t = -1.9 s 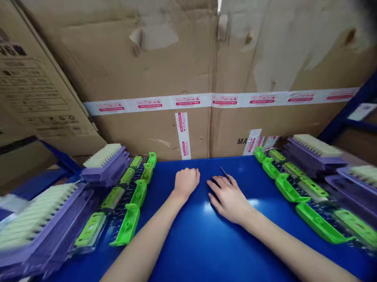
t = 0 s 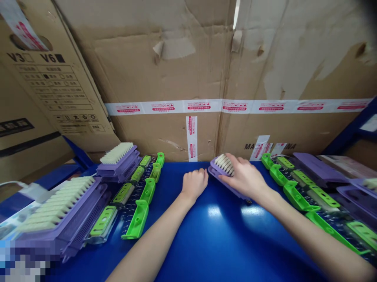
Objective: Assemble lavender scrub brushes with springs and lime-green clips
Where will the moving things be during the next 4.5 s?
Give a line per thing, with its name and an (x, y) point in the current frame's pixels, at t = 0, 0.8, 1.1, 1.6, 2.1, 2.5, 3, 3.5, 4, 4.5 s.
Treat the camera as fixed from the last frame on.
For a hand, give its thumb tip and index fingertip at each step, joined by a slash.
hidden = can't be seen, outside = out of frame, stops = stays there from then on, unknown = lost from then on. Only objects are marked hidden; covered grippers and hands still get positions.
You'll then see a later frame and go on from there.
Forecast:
lavender scrub brush: (226, 170) (208, 168) (214, 172) (217, 172) (217, 175) (216, 177) stops
left hand: (203, 171)/(201, 176) (200, 166)/(198, 165) (209, 163)/(203, 163) (220, 182)/(209, 165) (218, 185)/(209, 165) (217, 188)/(208, 167) stops
right hand: (221, 173)/(227, 154) (203, 167)/(212, 154) (217, 169)/(222, 156) (228, 183)/(232, 165) (239, 187)/(234, 165) (241, 186)/(236, 165) (235, 183)/(234, 165) (236, 184)/(232, 167) (236, 184)/(231, 167) (239, 183)/(234, 167)

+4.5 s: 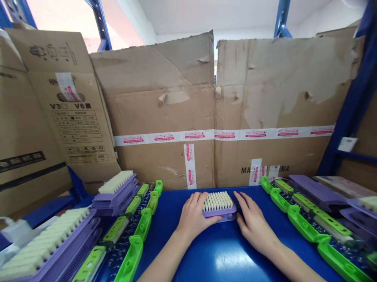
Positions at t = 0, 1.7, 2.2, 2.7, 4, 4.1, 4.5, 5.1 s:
lavender scrub brush: (217, 206) (216, 205) (217, 205) (214, 203) (211, 203) (209, 204) (207, 206) (205, 211)
lime-green handle clip: (345, 265) hidden hidden (253, 243) (231, 214) (229, 215) (228, 218) (223, 211)
left hand: (218, 218)/(208, 195) (217, 216)/(207, 194) (217, 216)/(207, 194) (215, 212)/(206, 193) (222, 228)/(211, 191) (218, 229)/(208, 192) (212, 222)/(206, 194) (212, 220)/(208, 195)

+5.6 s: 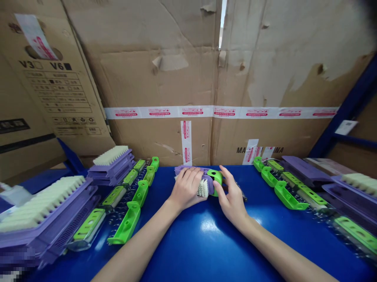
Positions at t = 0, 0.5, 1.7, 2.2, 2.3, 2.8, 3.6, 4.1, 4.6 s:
lavender scrub brush: (200, 184) (199, 182) (202, 182) (205, 181) (206, 182) (204, 181) (200, 176) (204, 182) (208, 186)
lime-green handle clip: (215, 180) (213, 179) (212, 177) (217, 173) (216, 176) (214, 193) (208, 182) hidden hidden
left hand: (206, 190)/(205, 172) (205, 186)/(206, 171) (206, 187)/(208, 171) (209, 191)/(206, 172) (210, 192)/(206, 173) (212, 192)/(201, 174) (202, 183)/(194, 172) (211, 198)/(207, 180) (219, 210)/(217, 185)
right hand: (216, 182)/(218, 167) (216, 183)/(216, 168) (213, 186)/(216, 167) (219, 183)/(222, 166) (220, 184)/(221, 166) (220, 183)/(219, 168) (216, 190)/(209, 175) (216, 187)/(213, 170) (224, 181)/(219, 169)

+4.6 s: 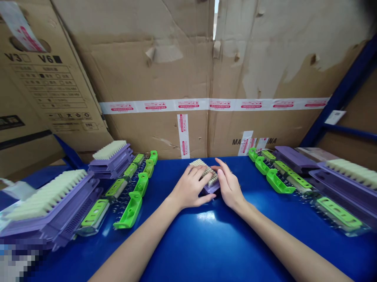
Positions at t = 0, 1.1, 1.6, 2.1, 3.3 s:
lavender scrub brush: (204, 175) (190, 173) (190, 173) (190, 174) (186, 168)
lime-green handle clip: hidden (173, 185) (173, 185) (173, 186) (171, 177)
lime-green slotted plate: (339, 211) hidden hidden hidden (219, 174)
clear case with white roller: (337, 219) hidden hidden hidden (217, 175)
left hand: (215, 196)/(213, 174) (210, 179)/(199, 166) (209, 180)/(199, 166) (209, 179)/(199, 166) (203, 173)/(195, 162)

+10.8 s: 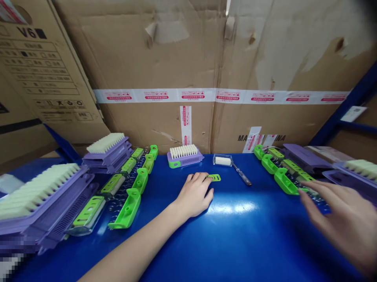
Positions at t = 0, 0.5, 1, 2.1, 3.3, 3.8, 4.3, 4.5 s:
lime-green slotted plate: (214, 178) (214, 178) (214, 179) (207, 170) (209, 174) (211, 172) stops
metal coil spring: hidden hidden (295, 173) (232, 161) (234, 164) (237, 164) (240, 165) (237, 169)
left hand: (213, 190)/(214, 181) (212, 190)/(214, 181) (211, 185)/(212, 184) (211, 172)/(211, 157) (210, 169)/(214, 163) (217, 173)/(214, 160) (212, 167)/(208, 164) (212, 166)/(210, 164)

